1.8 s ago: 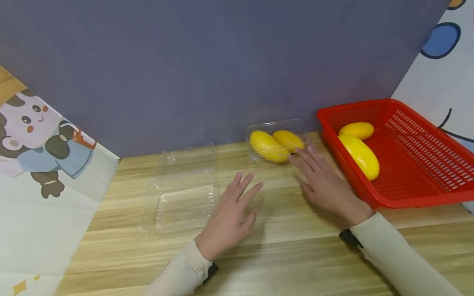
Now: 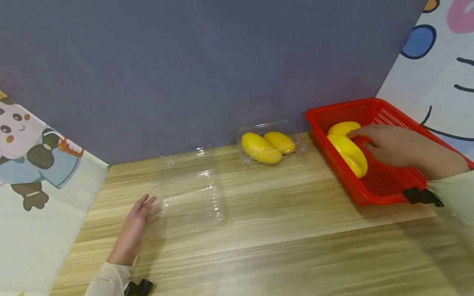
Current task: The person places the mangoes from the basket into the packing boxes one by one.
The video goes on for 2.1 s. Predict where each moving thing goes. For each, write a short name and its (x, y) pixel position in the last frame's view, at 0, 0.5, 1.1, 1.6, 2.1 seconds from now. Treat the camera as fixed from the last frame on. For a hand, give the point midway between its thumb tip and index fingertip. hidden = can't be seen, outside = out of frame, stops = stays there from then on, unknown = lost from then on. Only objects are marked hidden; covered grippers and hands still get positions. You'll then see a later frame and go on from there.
large yellow mango: (349, 155) (349, 155) (356, 158) (361, 161) (361, 163)
clear plastic clamshell box: (188, 197) (197, 198) (199, 196) (200, 196) (204, 195)
left hand: (147, 200) (155, 200) (158, 200) (159, 201) (162, 201)
right hand: (359, 143) (358, 152) (363, 152) (372, 160) (372, 163)

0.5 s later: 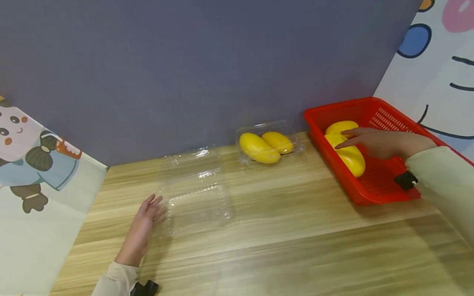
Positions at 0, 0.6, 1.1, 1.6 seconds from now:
large yellow mango: (347, 155) (354, 157) (358, 160) (358, 162)
right hand: (356, 151) (360, 151) (370, 159) (369, 162)

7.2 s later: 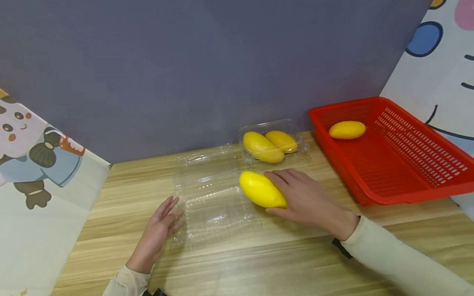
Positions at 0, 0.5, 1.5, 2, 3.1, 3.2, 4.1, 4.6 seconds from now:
large yellow mango: (262, 190) (232, 192) (210, 201) (209, 207) (198, 209) stops
right hand: (269, 193) (240, 195) (216, 203) (215, 211) (205, 216) stops

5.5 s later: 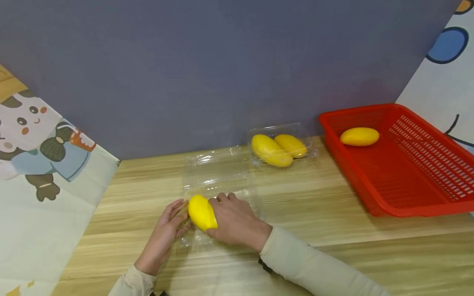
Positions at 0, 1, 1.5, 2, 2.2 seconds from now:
right hand: (210, 218) (256, 176) (315, 144) (347, 130) (354, 131)

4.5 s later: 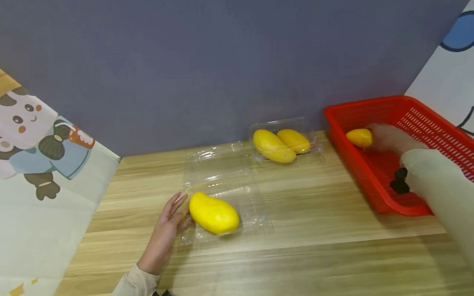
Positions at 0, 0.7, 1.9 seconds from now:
small orange-yellow mango: (360, 138) (361, 140) (363, 126)
right hand: (371, 141) (372, 142) (374, 130)

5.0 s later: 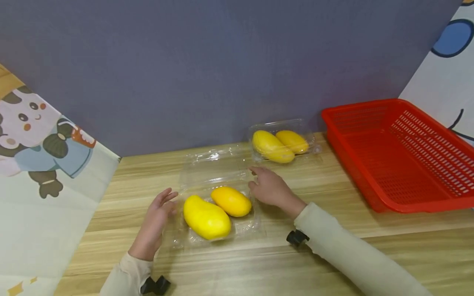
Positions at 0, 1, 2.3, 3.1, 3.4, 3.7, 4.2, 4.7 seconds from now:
large yellow mango: (207, 219) (207, 219) (207, 219) (206, 205) (206, 206) (207, 207) (206, 193) (206, 171)
small orange-yellow mango: (231, 201) (231, 201) (231, 201) (230, 189) (231, 190) (230, 190) (229, 178) (226, 159)
clear plastic clamshell box: (218, 202) (215, 194) (216, 202) (216, 197) (217, 198) (218, 199) (215, 185) (214, 165)
left hand: (172, 196) (168, 168) (172, 191) (180, 223) (181, 229) (181, 231) (181, 215) (183, 187)
right hand: (250, 174) (245, 157) (251, 180) (255, 213) (256, 217) (256, 217) (251, 202) (244, 178)

